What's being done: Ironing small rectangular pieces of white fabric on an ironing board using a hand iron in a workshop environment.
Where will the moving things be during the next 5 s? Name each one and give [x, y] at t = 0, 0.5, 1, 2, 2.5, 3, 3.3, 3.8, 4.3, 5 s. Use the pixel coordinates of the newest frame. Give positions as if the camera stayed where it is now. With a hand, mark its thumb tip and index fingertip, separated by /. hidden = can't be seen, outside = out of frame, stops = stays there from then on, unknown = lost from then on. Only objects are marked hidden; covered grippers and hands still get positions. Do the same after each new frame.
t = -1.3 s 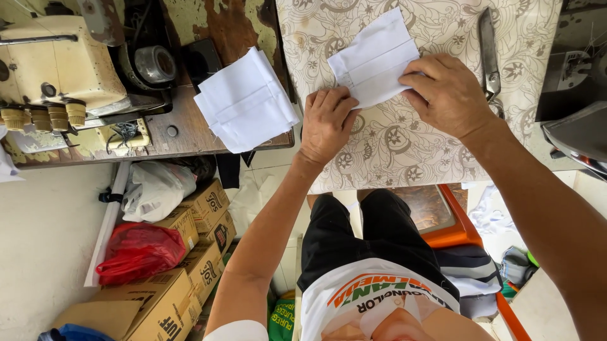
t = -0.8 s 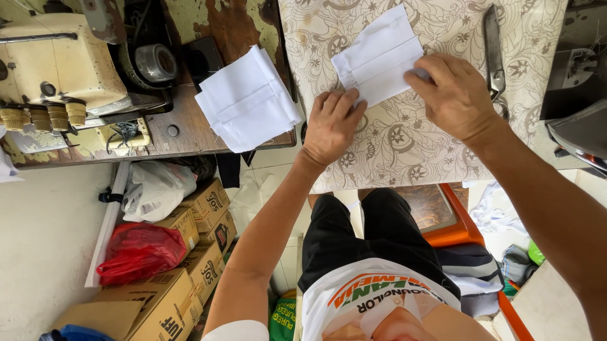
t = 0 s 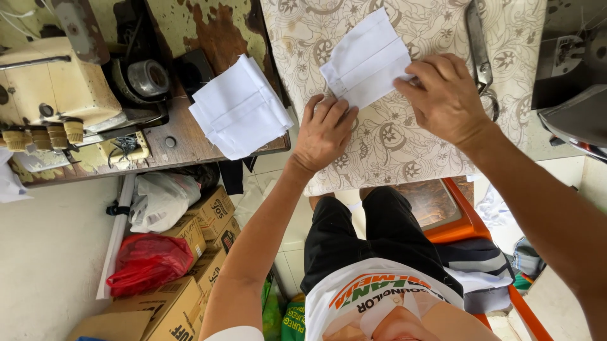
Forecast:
white rectangular fabric piece: [366, 61] [370, 64] [378, 70] [257, 47] stops
white rectangular fabric piece: [240, 107] [240, 107] [235, 110] [354, 150] [381, 117] stops
black and chrome hand iron: [579, 121] [579, 121] [579, 121] [579, 121] [590, 181] [411, 151] [405, 108] [401, 98] [398, 122] [407, 163]
left hand: [352, 120]/[355, 110] [347, 92]/[326, 88] [262, 103]/[272, 93] [387, 117]/[395, 113] [365, 69]/[359, 64] [338, 106]/[327, 96] [344, 116]/[333, 97] [344, 117]/[335, 100] stops
right hand: [406, 93]/[395, 83] [433, 167]/[429, 153] [373, 129]/[375, 107] [550, 215]/[599, 217] [586, 201]/outside [397, 146]/[433, 123] [388, 91]/[425, 85] [382, 86]/[416, 73] [377, 123]/[412, 110] [401, 138]/[440, 141]

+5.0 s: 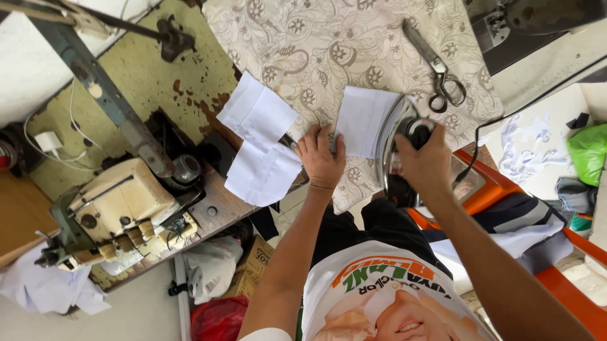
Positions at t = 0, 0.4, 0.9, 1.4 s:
white rectangular fabric piece: [368, 122] [371, 123] [372, 125] [385, 108]
black and chrome hand iron: [406, 152] [406, 129] [411, 133] [451, 198]
left hand: [342, 136]/[330, 124] [370, 102]/[375, 90] [380, 95]/[378, 91] [384, 96]/[378, 99]
right hand: [391, 135]/[423, 126] [400, 119]/[432, 103] [404, 121]/[428, 114] [436, 199]/[456, 175]

